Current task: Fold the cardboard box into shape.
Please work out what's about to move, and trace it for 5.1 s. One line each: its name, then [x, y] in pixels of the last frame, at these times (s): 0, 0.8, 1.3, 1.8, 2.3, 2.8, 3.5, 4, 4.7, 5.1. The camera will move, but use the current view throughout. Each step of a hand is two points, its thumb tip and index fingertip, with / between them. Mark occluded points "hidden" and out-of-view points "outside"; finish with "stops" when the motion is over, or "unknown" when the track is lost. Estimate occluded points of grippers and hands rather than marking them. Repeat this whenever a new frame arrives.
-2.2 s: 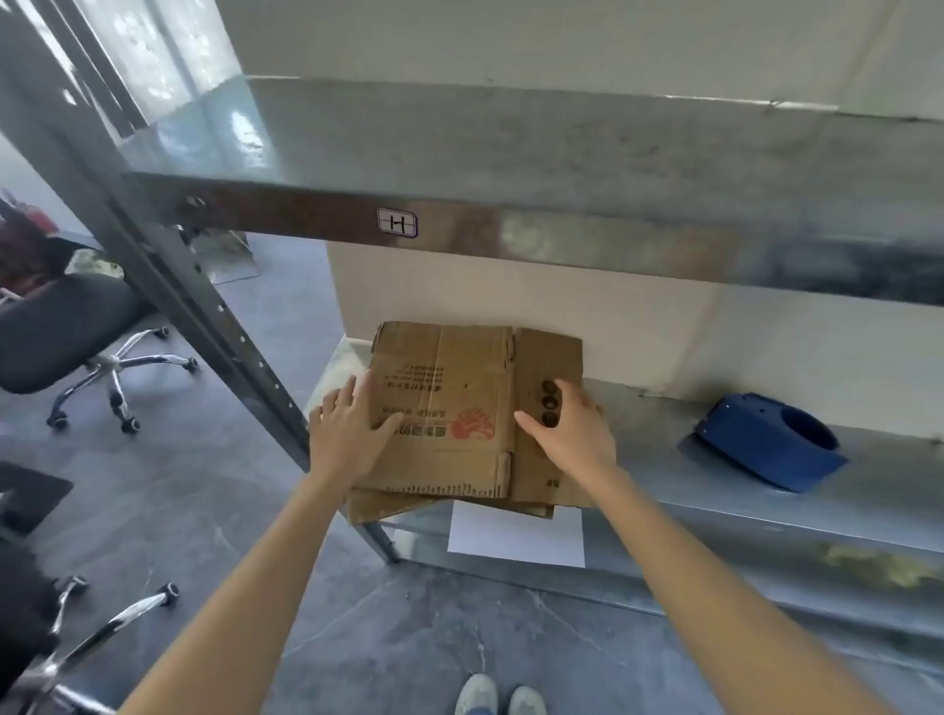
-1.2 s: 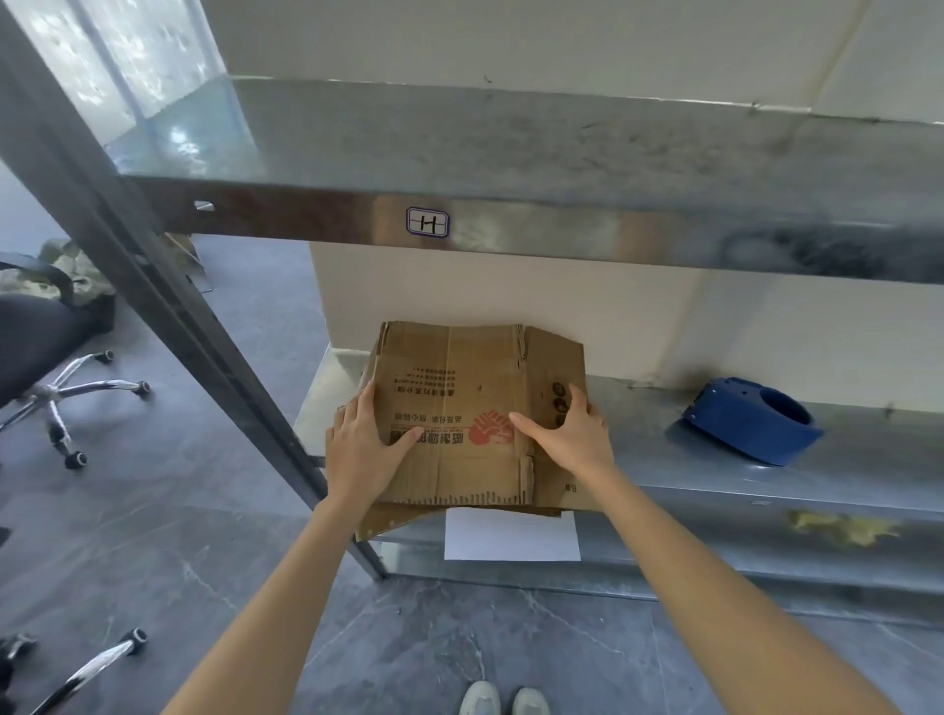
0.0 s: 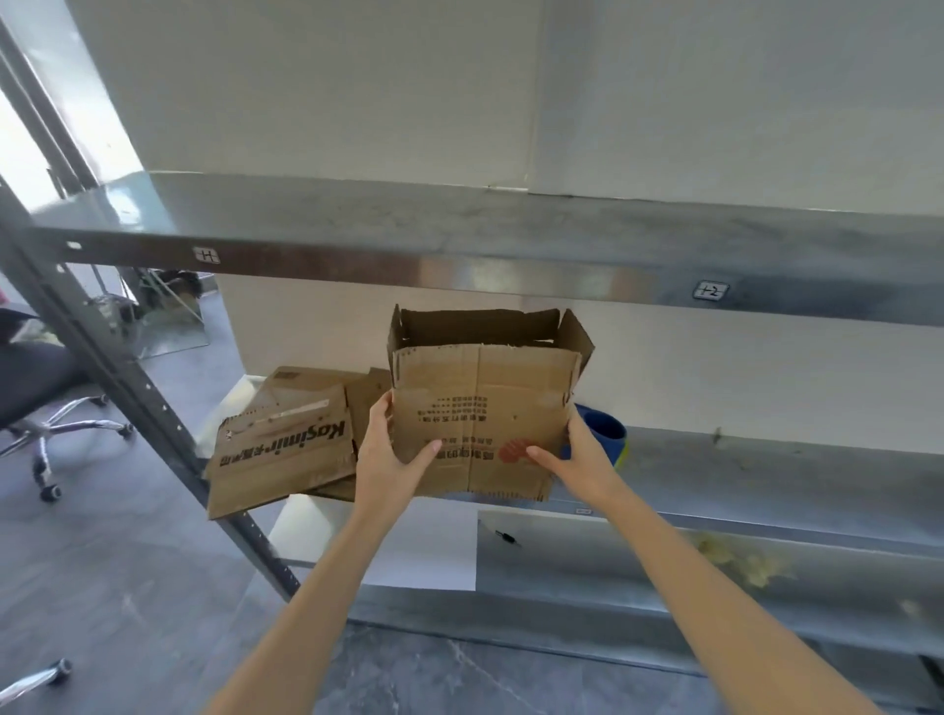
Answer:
brown cardboard box with red logo: [484, 408] [516, 413] [500, 416] [459, 405] [460, 403] [466, 412] [480, 410] stops
left hand: [440, 442]/[395, 393] [469, 451]/[438, 393] [451, 452]/[421, 396] [407, 446]/[381, 397] [413, 442]/[386, 390] [434, 404]/[389, 352] [430, 378]/[418, 347] [431, 391]/[420, 340] [440, 408]/[433, 345] [447, 404]/[429, 347]
right hand: [523, 446]/[545, 399] [560, 446]/[583, 401] [540, 448]/[566, 405] [502, 432]/[536, 388] [517, 431]/[537, 389] [513, 405]/[552, 358] [546, 385]/[552, 357] [534, 370]/[537, 342] [508, 367]/[534, 330] [515, 368]/[534, 327]

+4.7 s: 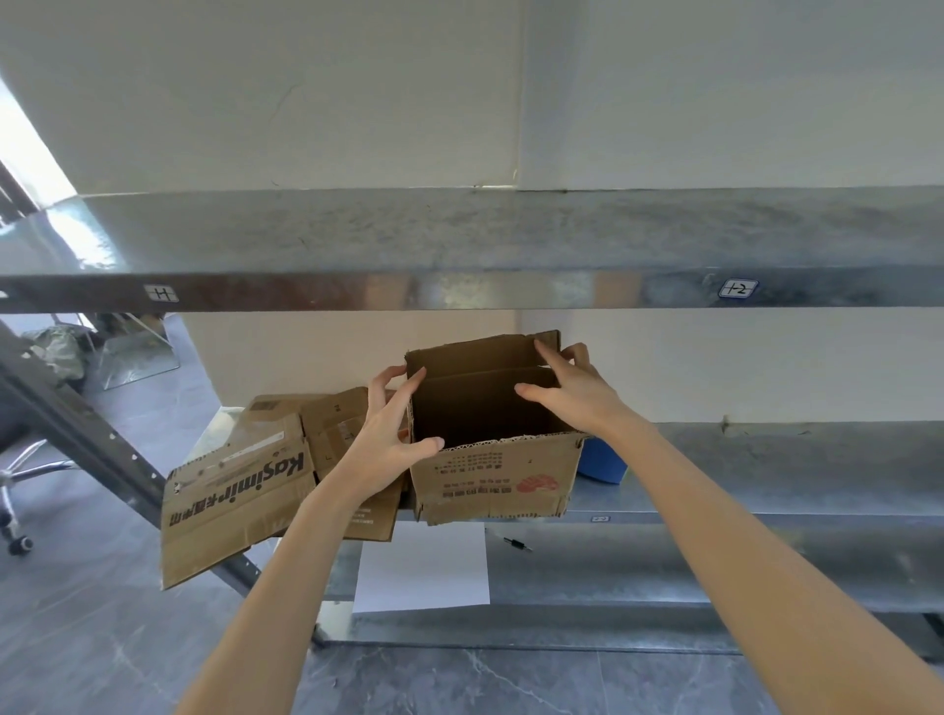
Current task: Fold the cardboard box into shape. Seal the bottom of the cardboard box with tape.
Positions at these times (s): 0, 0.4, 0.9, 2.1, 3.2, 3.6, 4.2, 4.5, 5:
brown cardboard box with red logo: [493, 432] [490, 436] [487, 441] [475, 440] [480, 439] [521, 438] [553, 436] stops
blue tape dispenser: [600, 458] [600, 458] [600, 458] [600, 458] [587, 435] [637, 424] [687, 447] [684, 444] [709, 445]
left hand: [447, 438]/[430, 367] [454, 433]/[427, 368] [419, 428]/[401, 383] [415, 427]/[411, 403] [420, 435]/[412, 405] [464, 431]/[452, 403] [500, 420]/[482, 396] stops
right hand: [514, 382]/[536, 337] [523, 384]/[537, 335] [551, 415]/[560, 349] [531, 407]/[527, 386] [578, 461]/[577, 400] [634, 454]/[631, 391] [675, 468]/[681, 409] [674, 444]/[688, 395] [603, 381]/[598, 353]

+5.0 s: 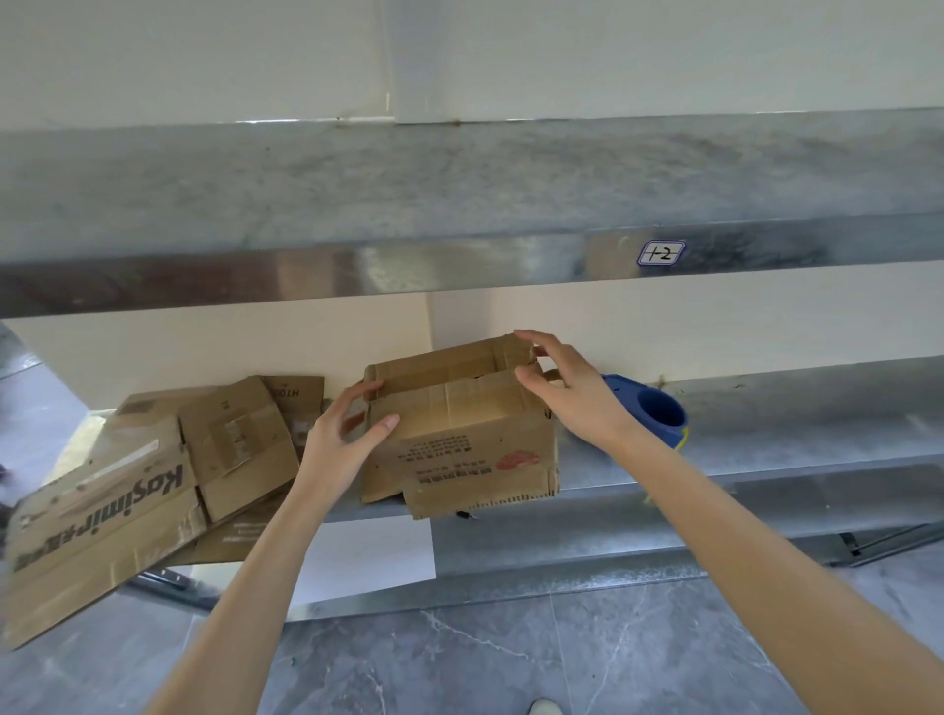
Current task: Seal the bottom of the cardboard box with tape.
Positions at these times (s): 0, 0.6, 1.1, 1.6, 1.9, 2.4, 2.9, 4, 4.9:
brown cardboard box with red logo: [463, 427] [450, 443] [477, 423] [480, 421] [483, 423] [485, 425] [497, 424] [498, 421] [479, 421]
blue tape dispenser: [646, 411] [646, 411] [646, 411] [646, 411] [646, 411] [646, 411] [627, 416] [629, 411] [565, 349]
left hand: [397, 417]/[386, 383] [399, 425]/[386, 390] [431, 414]/[419, 380] [436, 402]/[421, 375] [434, 402]/[415, 376] [454, 403]/[451, 386] [463, 402]/[456, 385] [444, 408]/[440, 374] [440, 404]/[435, 370]
right hand: [520, 362]/[514, 327] [517, 399]/[510, 377] [529, 398]/[542, 357] [534, 398]/[540, 362] [534, 395]/[542, 360] [546, 399]/[557, 348] [629, 441]/[617, 383] [620, 411]/[614, 369] [565, 362]/[556, 308]

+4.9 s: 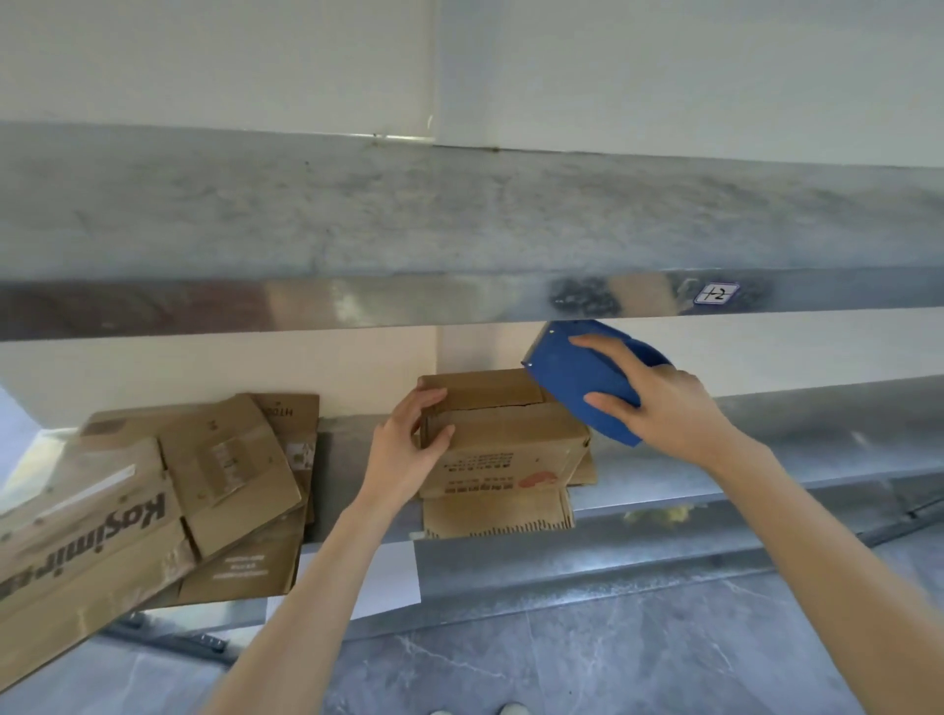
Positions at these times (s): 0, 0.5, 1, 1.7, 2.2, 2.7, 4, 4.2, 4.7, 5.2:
brown cardboard box with red logo: [499, 447] [499, 454] [508, 454] [516, 460] [514, 472] stops
blue tape dispenser: [593, 377] [513, 409] [527, 409] [535, 422] [533, 424] [526, 415] [545, 427] [548, 428] [544, 427] [535, 430]
left hand: [453, 427]/[447, 392] [444, 435]/[443, 399] [455, 382]/[480, 370] [451, 398]/[472, 394] [476, 421]/[486, 394] [487, 409]/[488, 388] [498, 431]/[480, 399] [487, 436]/[478, 409] [492, 438]/[476, 407] [473, 426]/[477, 401]
right hand: [589, 389]/[581, 335] [513, 417]/[484, 374] [525, 430]/[497, 384] [540, 445]/[504, 393] [543, 426]/[521, 368] [534, 415]/[524, 355] [547, 425]/[531, 366] [554, 426]/[535, 364] [551, 422]/[534, 359] [540, 429]/[527, 365]

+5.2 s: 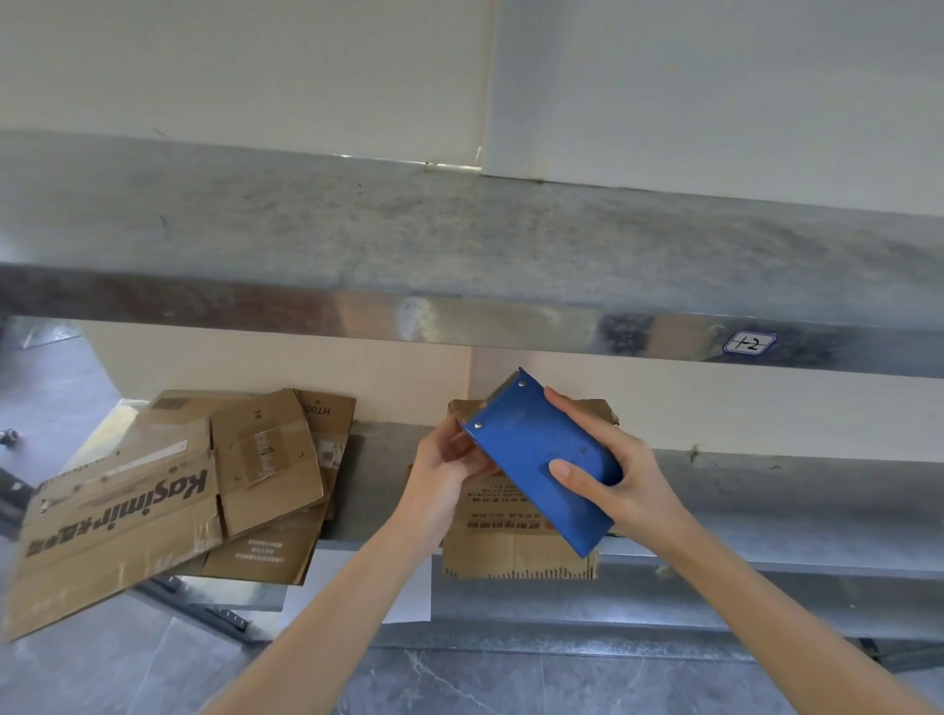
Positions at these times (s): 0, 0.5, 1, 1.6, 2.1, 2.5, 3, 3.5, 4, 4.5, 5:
blue tape dispenser: [544, 460] [545, 474] [550, 475] [562, 478] [559, 481] [554, 496] [561, 495] [574, 486] [577, 473] [577, 438] [606, 439]
left hand: [491, 448]/[498, 424] [484, 461]/[497, 446] [475, 461]/[477, 451] [483, 447]/[487, 440] [480, 450]/[490, 439] [491, 445]/[502, 442] [483, 427]/[490, 425] [486, 429]/[492, 427] [482, 424]/[490, 423] [433, 411]/[435, 400] [414, 421]/[415, 410]
right hand: [552, 461]/[548, 394] [548, 472]/[548, 408] [558, 478]/[543, 407] [578, 481]/[562, 407] [573, 485]/[557, 409] [566, 507]/[550, 437] [568, 544]/[552, 427] [578, 533]/[554, 423] [578, 495]/[550, 424] [577, 466]/[546, 393] [607, 466]/[577, 398]

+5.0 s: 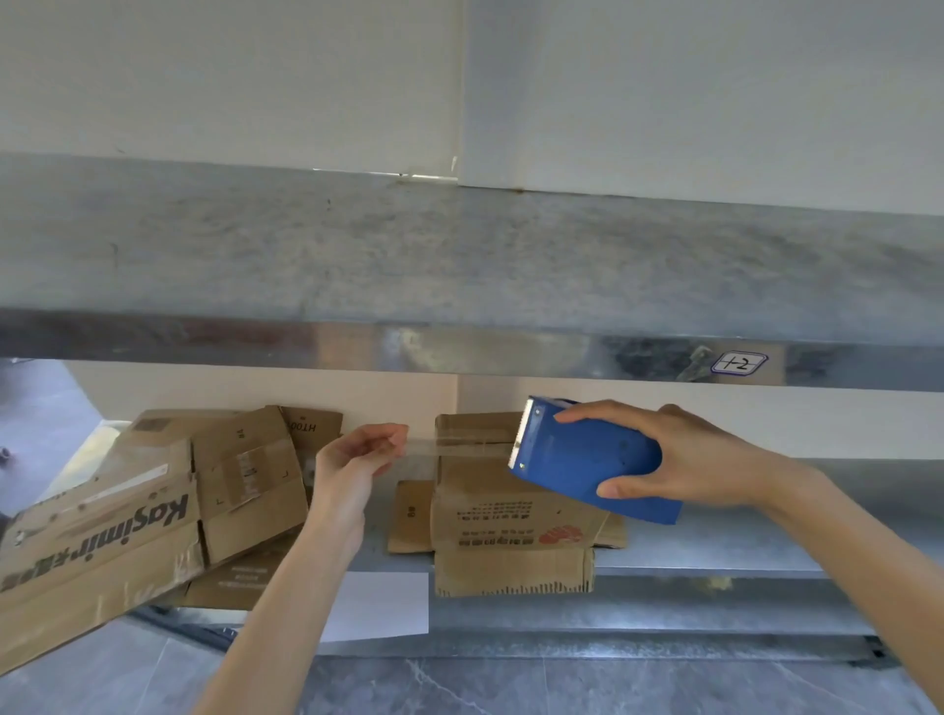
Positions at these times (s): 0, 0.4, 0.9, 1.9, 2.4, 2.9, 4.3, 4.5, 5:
brown cardboard box with red logo: [516, 498] [516, 498] [524, 499] [527, 500] [528, 501] [526, 501] [530, 500] stops
blue tape dispenser: [594, 458] [652, 446] [667, 463] [649, 455] [651, 454] [648, 458] [652, 457] [658, 452] [699, 457]
left hand: [398, 440]/[399, 429] [415, 447]/[399, 418] [448, 467]/[420, 433] [451, 476]/[416, 444] [435, 454]/[412, 448] [437, 460]/[414, 448] [543, 515]/[509, 416] [543, 515]/[510, 415] [542, 521]/[519, 414]
right hand: [597, 486]/[564, 416] [641, 466]/[608, 394] [657, 480]/[617, 413] [626, 464]/[594, 424] [629, 463]/[590, 424] [625, 466]/[591, 423] [634, 464]/[599, 417] [644, 462]/[606, 411] [692, 467]/[645, 417]

